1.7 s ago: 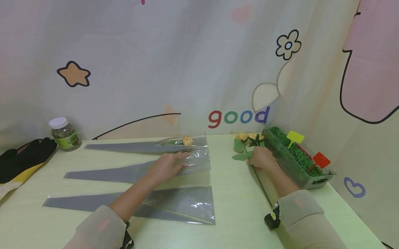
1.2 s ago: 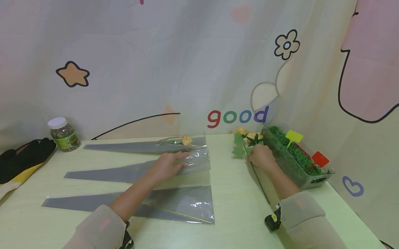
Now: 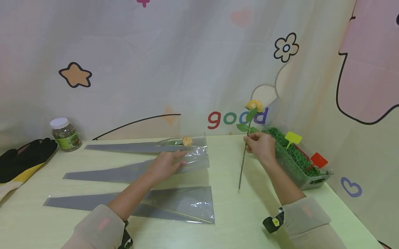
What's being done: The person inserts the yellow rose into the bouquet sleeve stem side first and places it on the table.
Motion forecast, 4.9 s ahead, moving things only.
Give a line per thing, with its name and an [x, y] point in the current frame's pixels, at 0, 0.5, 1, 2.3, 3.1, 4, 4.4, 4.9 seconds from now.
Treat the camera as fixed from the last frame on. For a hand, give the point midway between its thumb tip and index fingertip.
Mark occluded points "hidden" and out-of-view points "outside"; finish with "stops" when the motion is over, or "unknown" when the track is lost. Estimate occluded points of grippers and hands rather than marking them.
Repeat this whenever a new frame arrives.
yellow rose with stem: [247, 137] [247, 136] [248, 135] [254, 131] [240, 138] [224, 143] [220, 145] [214, 145]
right hand: [244, 137] [244, 135] [247, 132] [258, 125] [240, 134] [224, 140] [220, 142] [215, 142]

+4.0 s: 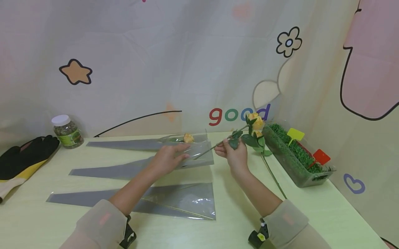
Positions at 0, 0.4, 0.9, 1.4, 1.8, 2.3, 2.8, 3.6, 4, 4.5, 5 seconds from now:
yellow rose with stem: [226, 140] [221, 142] [215, 142] [216, 143] [214, 143] [209, 144] [210, 146] [210, 145] [208, 145] stops
right hand: [226, 138] [221, 139] [216, 139] [222, 135] [220, 135] [223, 135] [224, 136] [224, 136] [222, 136] [221, 136] [225, 134]

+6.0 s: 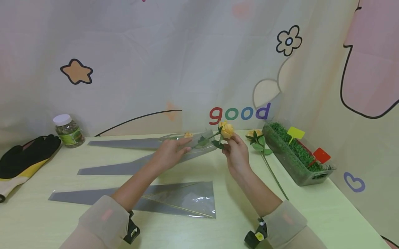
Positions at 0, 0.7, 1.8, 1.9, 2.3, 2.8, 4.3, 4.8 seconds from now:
yellow rose with stem: [200, 144] [197, 145] [192, 148] stops
right hand: [227, 133] [229, 130] [221, 135] [221, 136] [219, 137] [216, 138] [209, 140] [207, 141]

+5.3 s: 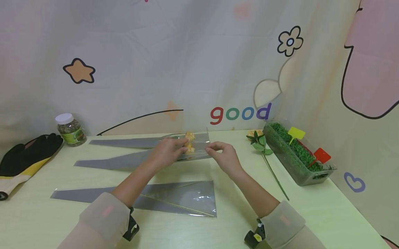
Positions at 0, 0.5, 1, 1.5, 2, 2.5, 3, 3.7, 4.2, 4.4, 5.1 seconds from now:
yellow rose with stem: [188, 149] [188, 155] [187, 159] [164, 160] stops
left hand: [192, 144] [194, 148] [196, 151] [190, 150] [145, 163] [136, 191] stops
right hand: [208, 148] [209, 154] [211, 158] [215, 159] [214, 176] [215, 189] [213, 190] [210, 194] [207, 196] [207, 194] [208, 176]

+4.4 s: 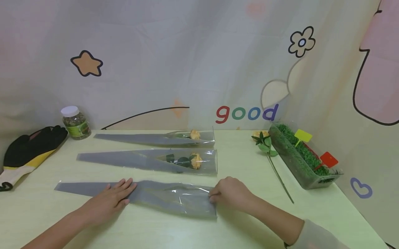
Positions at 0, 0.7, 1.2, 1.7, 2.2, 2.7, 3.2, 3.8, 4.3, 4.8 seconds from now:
gray and clear bouquet sleeve: [148, 194] [149, 191] [149, 190] [149, 189] [149, 189] [150, 189] [141, 187] [147, 188] stops
left hand: [141, 187] [141, 187] [141, 186] [139, 183] [139, 182] [154, 177] [198, 169] [212, 174] stops
right hand: [211, 193] [213, 176] [217, 173] [218, 179] [218, 178] [220, 178] [221, 176] [219, 175] [219, 176] [234, 163]

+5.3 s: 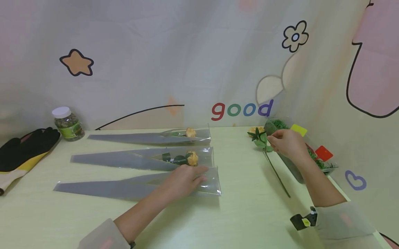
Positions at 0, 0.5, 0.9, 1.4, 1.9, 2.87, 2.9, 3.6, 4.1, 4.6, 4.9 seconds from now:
yellow rose with stem: [265, 151] [265, 151] [266, 151] [265, 149] [264, 146] [261, 142] [261, 141] [266, 146] [261, 147] [252, 152] [246, 155]
right hand: [266, 138] [265, 146] [264, 150] [263, 149] [260, 139] [262, 132] [262, 133] [274, 136] [265, 139] [257, 143] [253, 145]

